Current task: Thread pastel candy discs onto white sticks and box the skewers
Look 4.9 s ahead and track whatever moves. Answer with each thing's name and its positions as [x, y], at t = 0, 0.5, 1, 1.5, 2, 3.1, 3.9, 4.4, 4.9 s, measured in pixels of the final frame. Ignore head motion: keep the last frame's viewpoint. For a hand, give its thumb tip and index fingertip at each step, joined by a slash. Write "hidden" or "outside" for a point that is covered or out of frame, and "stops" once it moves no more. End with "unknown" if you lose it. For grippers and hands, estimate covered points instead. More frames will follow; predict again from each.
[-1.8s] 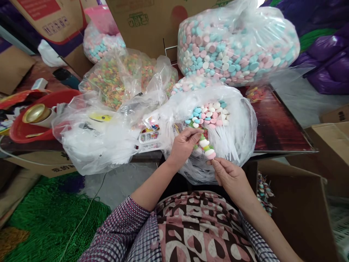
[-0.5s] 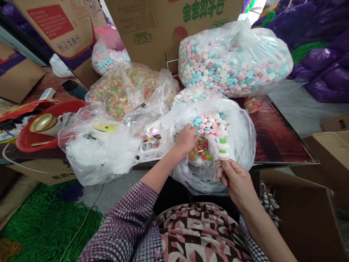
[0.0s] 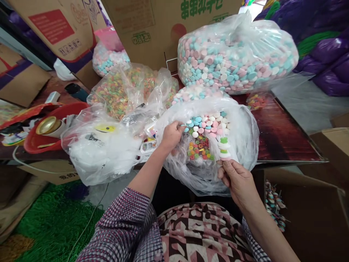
candy skewer with pink, white and green pieces: [224, 149] [223, 149] [226, 148] [216, 122] [199, 126] [211, 139] [209, 165] [212, 167] [207, 161]
blue candy disc: hidden hidden hidden [187, 129] [186, 132] [204, 148] [201, 143] [203, 147] [200, 145]
left hand: [183, 126]/[185, 126] [190, 131]/[193, 131] [195, 137]/[197, 136] [191, 138]/[192, 137] [187, 136]/[188, 135] [207, 150]/[206, 146] [205, 145]/[201, 140] [205, 150]/[206, 147] [198, 148]/[204, 142]
right hand: [223, 160]/[218, 165] [223, 160]/[218, 166] [223, 158]/[220, 163] [213, 131]/[212, 136] [200, 132]/[201, 133] [206, 148]/[206, 147] [215, 174]/[209, 175] [218, 174]/[212, 178] [214, 170]/[212, 169]

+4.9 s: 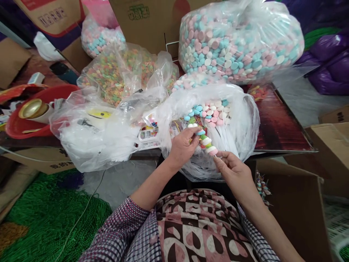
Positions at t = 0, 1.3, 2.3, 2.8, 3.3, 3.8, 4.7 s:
candy skewer with pink, white and green pieces: [209, 146] [260, 122] stops
white stick skewer with white, orange and blue candies: hidden hidden [209, 130] [207, 153] [201, 126] [209, 125] [209, 160]
blue candy disc: [201, 132] hidden [259, 110] stops
white candy disc: hidden hidden hidden hidden hidden [195, 126] [195, 134]
left hand: [198, 136]/[205, 130] [190, 137]/[198, 133] [193, 129]/[200, 125] [196, 128]/[198, 131] [190, 129]/[191, 127] [191, 125]/[198, 122] [198, 132]/[200, 129]
right hand: [214, 157]/[211, 157] [249, 122]/[246, 117] [206, 126]/[203, 129] [198, 140]/[194, 143] [197, 126]/[196, 125] [196, 125]/[198, 127] [201, 155]/[194, 149]

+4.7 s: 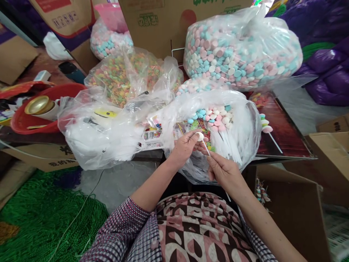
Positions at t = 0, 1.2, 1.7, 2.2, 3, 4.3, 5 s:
white stick skewer with white, orange and blue candies: [213, 162] [216, 164] [213, 152] [225, 149] [216, 150] [217, 139] [217, 138]
white candy disc: [200, 136] [208, 144] [212, 150] [225, 147] [216, 150] [217, 138] [217, 138]
left hand: [202, 134]/[204, 131] [206, 147]/[211, 138] [208, 152]/[214, 144] [203, 137]/[200, 134] [205, 129]/[199, 130] [213, 142]/[209, 145] [211, 142]/[207, 147]
right hand: [205, 157]/[197, 151] [208, 154]/[204, 162] [211, 157]/[211, 167] [224, 151]/[217, 155] [217, 156]/[211, 160] [213, 144]/[219, 151] [213, 146]/[213, 149]

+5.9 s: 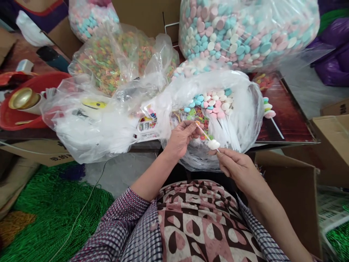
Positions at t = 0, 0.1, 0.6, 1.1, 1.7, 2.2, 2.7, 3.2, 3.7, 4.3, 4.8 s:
white stick skewer with white, orange and blue candies: [213, 144] [212, 143] [212, 143] [233, 129] [234, 111] [218, 108] [219, 115] [221, 118] [215, 119] [216, 145] [217, 145]
white candy disc: [214, 145] [213, 144] [213, 145] [233, 131] [234, 112] [219, 109] [220, 115] [221, 119] [215, 121] [217, 147] [219, 148]
small orange candy ring: [197, 124] [196, 123] [203, 130] [232, 125] [233, 106] [229, 107] [224, 109] [219, 111] [215, 114] [213, 141] [214, 142]
blue candy disc: hidden hidden hidden [187, 109] [191, 105] [195, 119] [209, 129] [209, 130] [208, 126] [200, 122] [202, 125]
left hand: [200, 121]/[197, 125] [198, 121]/[195, 124] [204, 132]/[204, 130] [191, 118]/[196, 119] [190, 110]/[193, 109] [199, 117]/[196, 116] [209, 125]/[208, 123] [211, 126]/[208, 129] [209, 128]/[206, 128] [204, 122]/[197, 123] [206, 127]/[204, 124]
right hand: [215, 151]/[208, 155] [215, 151]/[208, 156] [214, 150]/[208, 155] [229, 136]/[224, 139] [229, 118]/[226, 121] [219, 114]/[219, 115] [213, 126]/[210, 125] [213, 126]/[211, 127] [209, 128]/[208, 128] [218, 154]/[209, 158] [220, 153]/[212, 159]

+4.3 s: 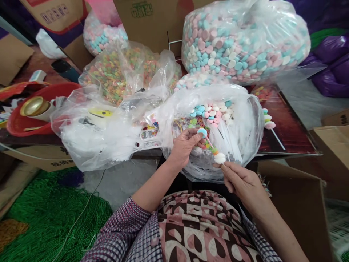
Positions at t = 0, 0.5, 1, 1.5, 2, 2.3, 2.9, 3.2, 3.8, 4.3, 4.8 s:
white stick skewer with white, orange and blue candies: [218, 156] [219, 156] [218, 154] [237, 143] [231, 146] [218, 151] [215, 152] [223, 144] [216, 150] [233, 144] [237, 143]
white candy disc: [220, 158] [222, 159] [220, 156] [239, 146] [233, 150] [219, 154] [216, 155] [225, 148] [218, 154] [234, 148] [238, 147]
small orange candy ring: [215, 151] [216, 152] [215, 150] [236, 140] [230, 144] [217, 148] [213, 150] [222, 142] [215, 149] [232, 142] [237, 141]
blue candy disc: [202, 132] [204, 135] [210, 143] [235, 136] [229, 139] [215, 145] [212, 146] [221, 139] [213, 145] [231, 137] [236, 137]
small red candy ring: hidden hidden hidden hidden hidden hidden [203, 130] [203, 129] [209, 139] [229, 131] [234, 132]
left hand: [206, 133]/[199, 133] [209, 138]/[206, 134] [209, 146]/[214, 140] [196, 133]/[203, 129] [194, 136]/[194, 138] [197, 131]/[198, 134] [210, 128]/[206, 136] [206, 131]/[205, 135] [205, 132]/[202, 133] [204, 135]/[203, 135] [186, 131]/[188, 131]
right hand: [221, 165]/[212, 168] [223, 164]/[215, 169] [219, 162]/[213, 168] [233, 151]/[226, 154] [229, 154]/[223, 158] [220, 158]/[213, 161] [215, 160]/[208, 163] [222, 154]/[216, 156] [218, 159]/[211, 162] [230, 154]/[222, 155] [234, 151]/[228, 152]

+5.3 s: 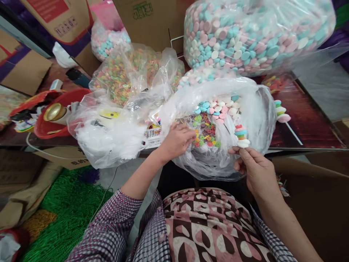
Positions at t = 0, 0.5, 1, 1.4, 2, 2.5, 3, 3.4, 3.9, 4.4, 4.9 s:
white stick skewer with white, orange and blue candies: [242, 138] [241, 139] [240, 139] [240, 142] [220, 145] [225, 146] [250, 135] [247, 138] [249, 135] [251, 132] [225, 143]
white candy disc: [244, 143] [243, 144] [242, 144] [242, 147] [223, 151] [225, 151] [250, 142] [248, 144] [250, 142] [252, 140] [229, 150]
small orange candy ring: [242, 137] [241, 137] [239, 138] [239, 140] [219, 145] [223, 145] [249, 136] [247, 139] [249, 136] [252, 134] [226, 144]
blue candy disc: [241, 133] [240, 133] [238, 133] [238, 136] [217, 141] [222, 142] [249, 132] [246, 134] [248, 132] [251, 129] [224, 140]
small red candy ring: [239, 127] [239, 127] [237, 127] [236, 129] [214, 135] [230, 131] [249, 126] [246, 128] [248, 125] [251, 122] [220, 134]
pale pink candy disc: hidden hidden hidden hidden hidden hidden hidden hidden hidden [220, 105] [214, 124]
left hand: [191, 137]/[193, 138] [172, 131]/[172, 136] [189, 129]/[188, 133] [192, 125]/[192, 126] [213, 128]/[212, 127] [227, 130]/[220, 136] [217, 109]/[219, 110] [215, 106]/[217, 109] [220, 109]/[221, 113] [224, 107]/[224, 105] [216, 121]/[214, 120]
right hand: [239, 147]/[233, 149] [238, 147]/[233, 149] [236, 148]/[231, 149] [236, 153]/[229, 155] [222, 157]/[214, 159] [225, 153]/[213, 158] [248, 144]/[235, 146] [245, 145]/[233, 148] unknown

